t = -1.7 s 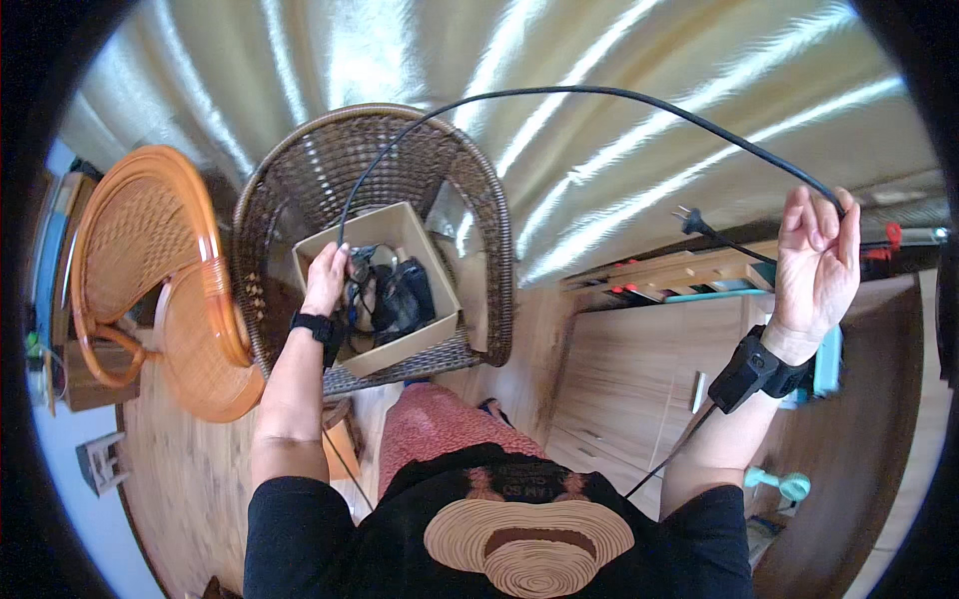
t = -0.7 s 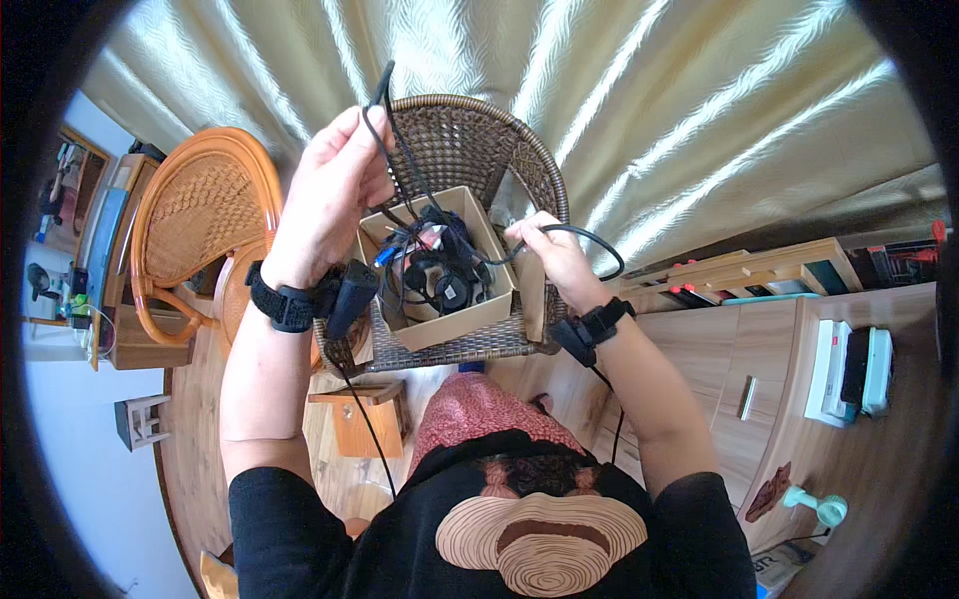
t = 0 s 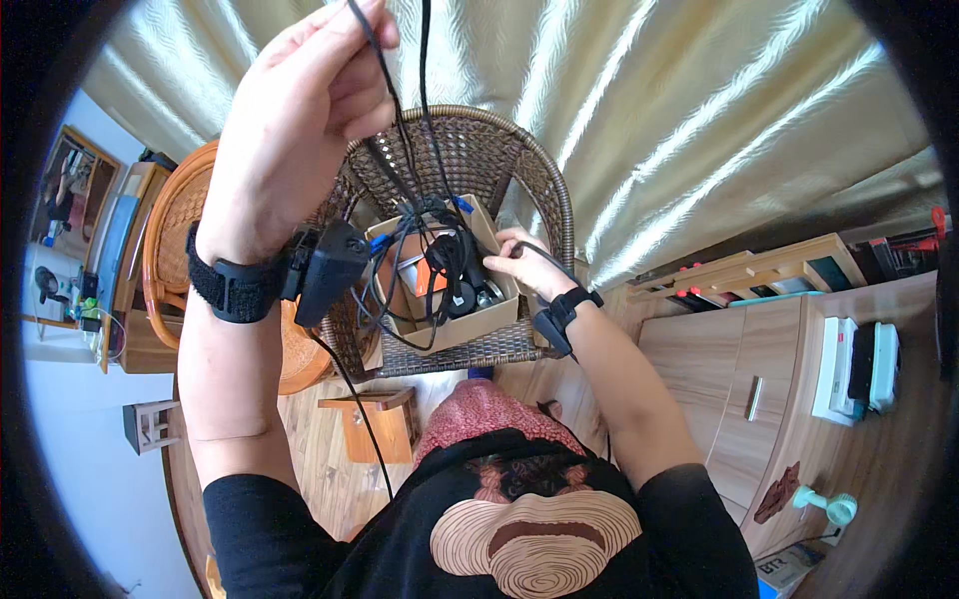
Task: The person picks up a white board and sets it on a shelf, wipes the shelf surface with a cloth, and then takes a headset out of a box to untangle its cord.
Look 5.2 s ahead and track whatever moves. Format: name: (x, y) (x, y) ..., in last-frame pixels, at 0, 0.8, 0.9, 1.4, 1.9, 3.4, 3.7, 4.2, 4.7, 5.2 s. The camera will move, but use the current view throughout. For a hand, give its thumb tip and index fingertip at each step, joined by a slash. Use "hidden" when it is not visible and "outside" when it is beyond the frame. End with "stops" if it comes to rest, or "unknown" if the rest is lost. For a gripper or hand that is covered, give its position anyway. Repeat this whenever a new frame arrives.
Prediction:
black headset with microphone and cord: (457, 279) (460, 280) (465, 279) (505, 225) (544, 135) (331, 187) (359, 196) (396, 174) (416, 171) (436, 203)
thick black power cable: (547, 258) (504, 279) (530, 258) (596, 183) (689, 109) (466, 217) (457, 178) (507, 174) (529, 186) (544, 215)
left hand: (359, 1)/(389, 36) outside (263, 36)/(293, 46) (345, 148)/(361, 160) (387, 214)/(396, 223) (253, 236)/(276, 205) (307, 237)/(277, 210) (361, 227)/(309, 204) (368, 219)/(345, 221) (361, 203)/(360, 212)
right hand: (487, 261)/(494, 242) (463, 289)/(460, 270) (485, 260)/(479, 250) (538, 190)/(530, 181) (609, 96)/(604, 84) (385, 214)/(376, 217) (399, 198)/(397, 158) (430, 145)/(438, 163) (449, 149)/(464, 161) (453, 174)/(469, 172)

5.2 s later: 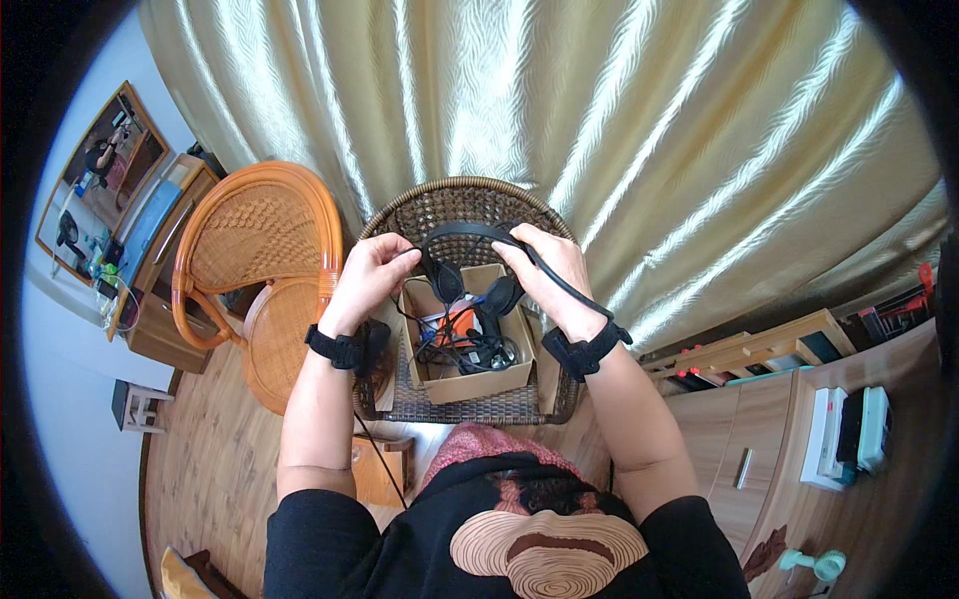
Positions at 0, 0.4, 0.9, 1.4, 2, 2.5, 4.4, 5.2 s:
black headset with microphone and cord: (472, 267) (478, 288) (665, 195) (576, 177) (505, 188) (496, 217) hidden hidden
thick black power cable: (569, 288) (586, 270) (573, 164) (699, 176) (625, 196) (605, 219) (481, 321) (481, 321)
left hand: (418, 254)/(415, 261) (404, 234)/(402, 243) (397, 286)/(395, 292) (453, 254)/(460, 250) (469, 238)/(465, 202) (464, 249)/(456, 212) unknown
right hand: (503, 245)/(514, 244) (525, 257)/(522, 250) (731, 142)/(696, 145) (659, 145)/(642, 156) (577, 165)/(564, 181) (562, 178)/(540, 187) (395, 328)/(378, 280) (446, 125)/(435, 151)

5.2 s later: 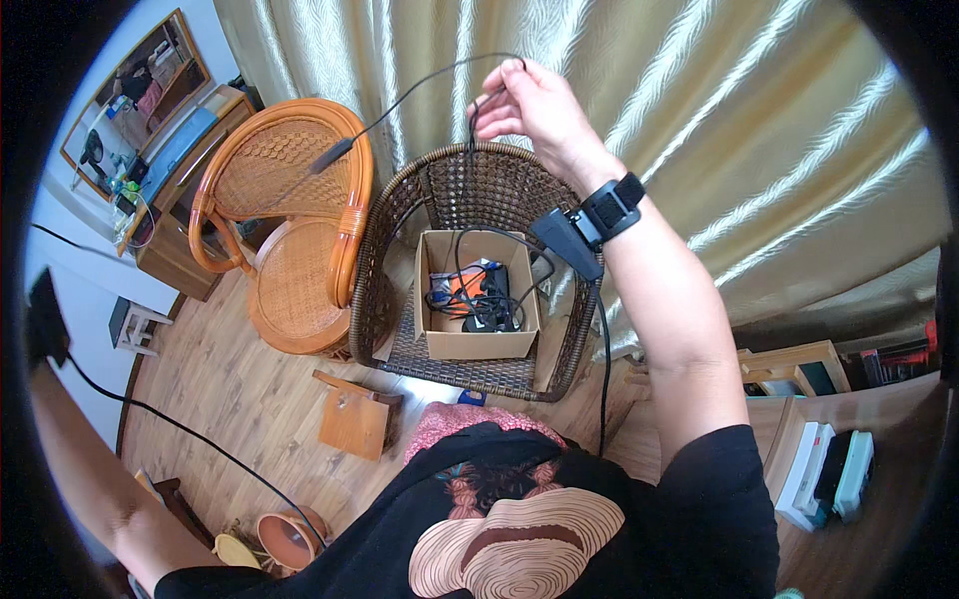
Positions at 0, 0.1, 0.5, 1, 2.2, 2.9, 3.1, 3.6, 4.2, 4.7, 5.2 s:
black headset with microphone and cord: hidden hidden (246, 174) (295, 149) (322, 61) (268, 54) (277, 63) (328, 87) (436, 224) (458, 290) (458, 290)
right hand: (497, 78)/(482, 99) (488, 70)/(471, 93) outside (474, 57)/(471, 94) (399, 122)/(387, 138) (447, 228)/(444, 227) (465, 192)/(463, 193) (565, 37)/(541, 43) (602, 27)/(569, 23) (598, 57)/(562, 46) (657, 205)/(658, 202)

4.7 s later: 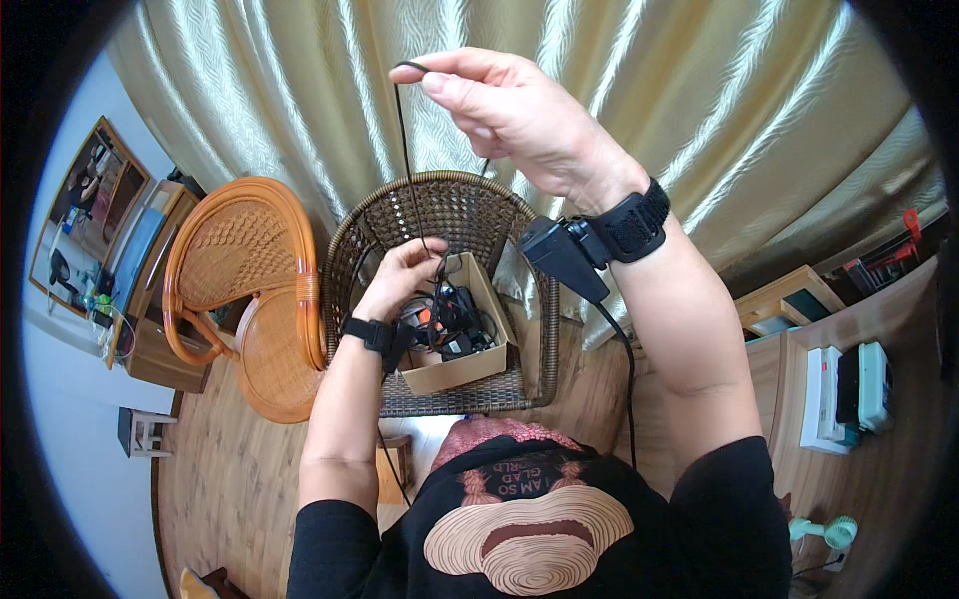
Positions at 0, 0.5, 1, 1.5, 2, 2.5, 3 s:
thick black power cable: (462, 314) (462, 314) (462, 314) (452, 316) (438, 303) (466, 236) (461, 228)
left hand: (435, 263)/(436, 240) (357, 198)/(370, 211) (388, 121)/(392, 159) (462, 91)/(458, 141) (245, 125)/(229, 148) (187, 229)/(177, 245) (246, 216)/(255, 229)
right hand: (430, 82)/(403, 81) (579, 191)/(580, 187) (522, 231)/(516, 239) (426, 329)/(425, 334) (428, 308)/(428, 314) (474, 254)/(467, 253) (461, 249)/(454, 253)

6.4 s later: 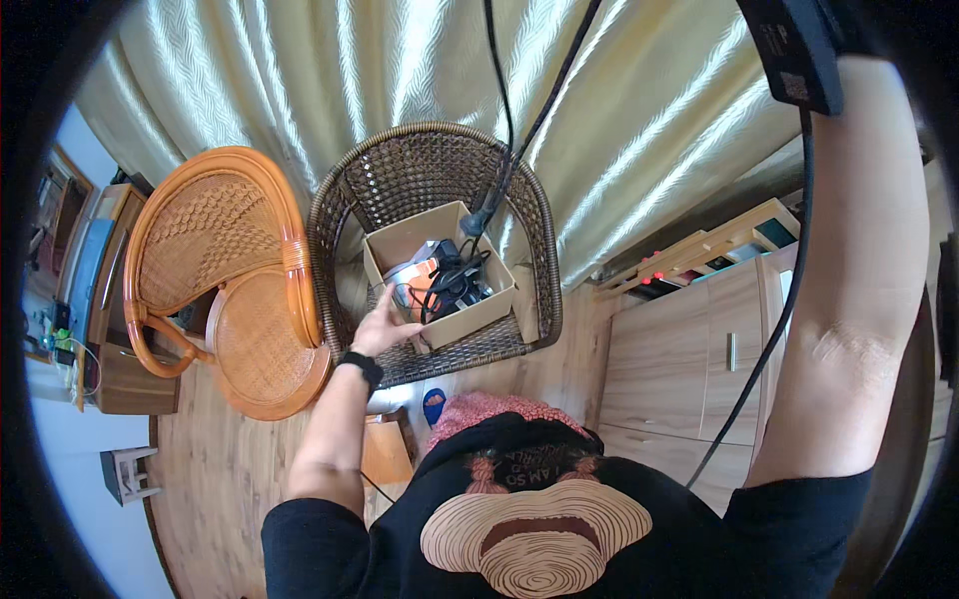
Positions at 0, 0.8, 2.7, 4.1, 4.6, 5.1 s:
black headset with microphone and cord: (442, 277) (436, 273) (463, 245) (384, 202) (301, 209) (372, 82)
thick black power cable: hidden (510, 151) (440, 125) (431, 187) (447, 213) (443, 247)
left hand: (416, 331)/(389, 288) (415, 256)/(415, 256) (308, 188)/(314, 178) (332, 223)/(313, 232) (249, 203)/(241, 215) (242, 103)/(256, 142)

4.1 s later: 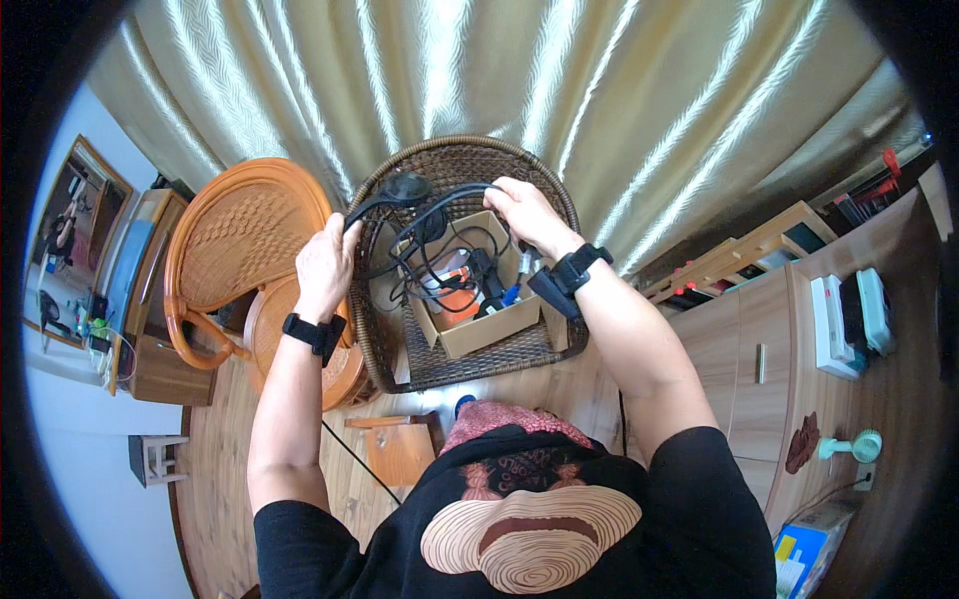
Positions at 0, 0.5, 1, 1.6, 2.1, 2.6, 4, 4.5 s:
black headset with microphone and cord: (393, 207) (327, 212) (359, 114) (737, 114) (838, 335) (817, 413) (826, 391) (779, 386)
thick black power cable: (462, 195) (479, 221) (475, 254) stops
left hand: (360, 227)/(343, 235) (283, 207)/(277, 218) (268, 122)/(282, 154) (695, 91)/(686, 123) (772, 361)/(753, 379) (795, 423)/(779, 428) (804, 364)/(803, 376) (762, 359)/(763, 373)
right hand: (493, 188)/(493, 200) (504, 217)/(507, 216) (418, 177)/(411, 172) (782, 175)/(760, 175) (850, 391)/(838, 382) (826, 449)/(816, 442) (753, 431)/(760, 426) (754, 408)/(751, 401)

